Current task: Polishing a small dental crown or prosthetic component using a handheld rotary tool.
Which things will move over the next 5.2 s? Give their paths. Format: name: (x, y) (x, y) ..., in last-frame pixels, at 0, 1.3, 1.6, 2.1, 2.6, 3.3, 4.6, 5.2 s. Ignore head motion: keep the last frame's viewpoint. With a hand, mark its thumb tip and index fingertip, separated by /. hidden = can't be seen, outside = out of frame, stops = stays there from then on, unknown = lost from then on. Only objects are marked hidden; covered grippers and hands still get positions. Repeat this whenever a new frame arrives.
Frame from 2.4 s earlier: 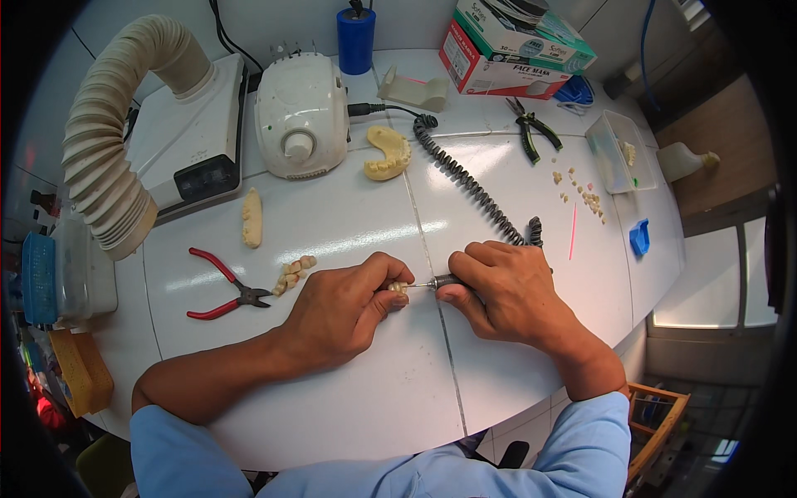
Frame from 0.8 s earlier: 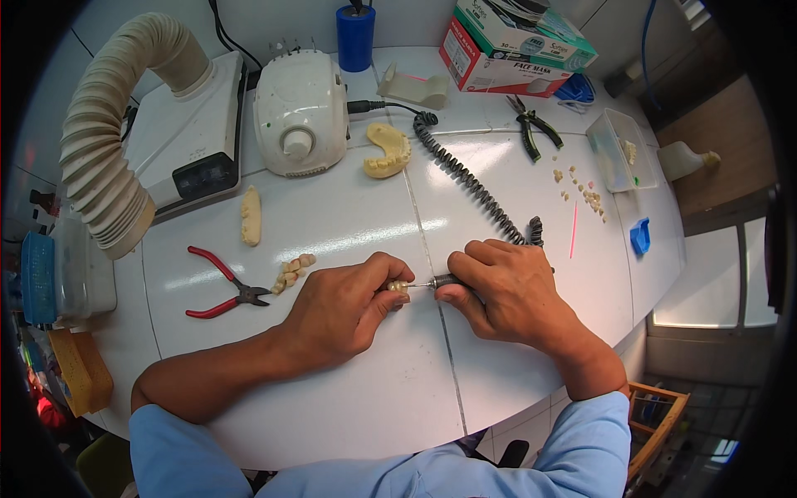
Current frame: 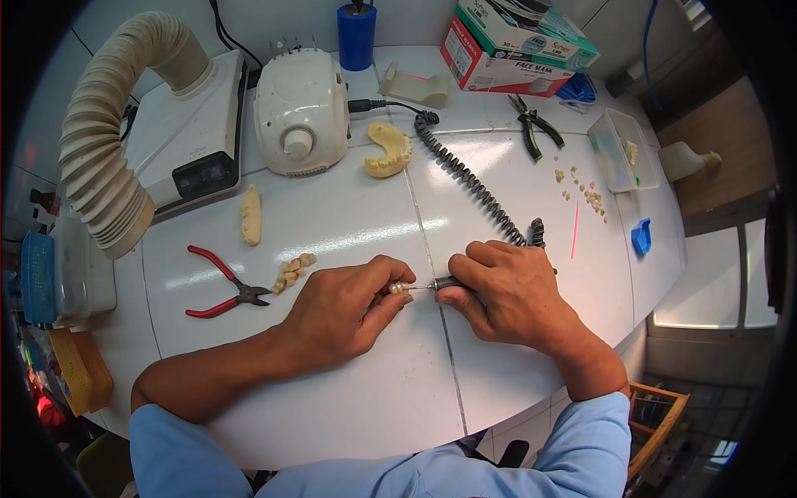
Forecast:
left hand: (404, 301)/(405, 281) (403, 302)/(404, 281) (402, 301)/(403, 280) (401, 299)/(399, 276) (390, 285)/(391, 268) (393, 290)/(399, 279) (389, 290)/(392, 292) (387, 291)/(391, 291)

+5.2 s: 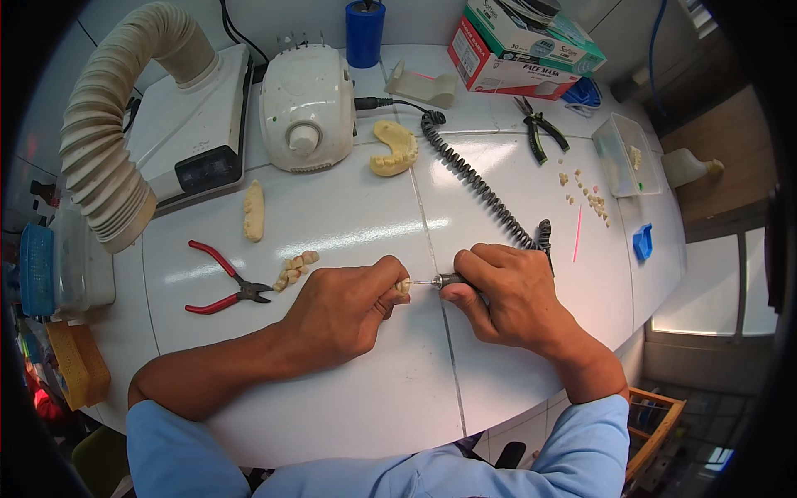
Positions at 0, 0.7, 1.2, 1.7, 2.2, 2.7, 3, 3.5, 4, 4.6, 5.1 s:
left hand: (390, 290)/(394, 291) (386, 291)/(392, 289) (383, 292)/(391, 290) (378, 298)/(392, 290) (405, 304)/(390, 296) stops

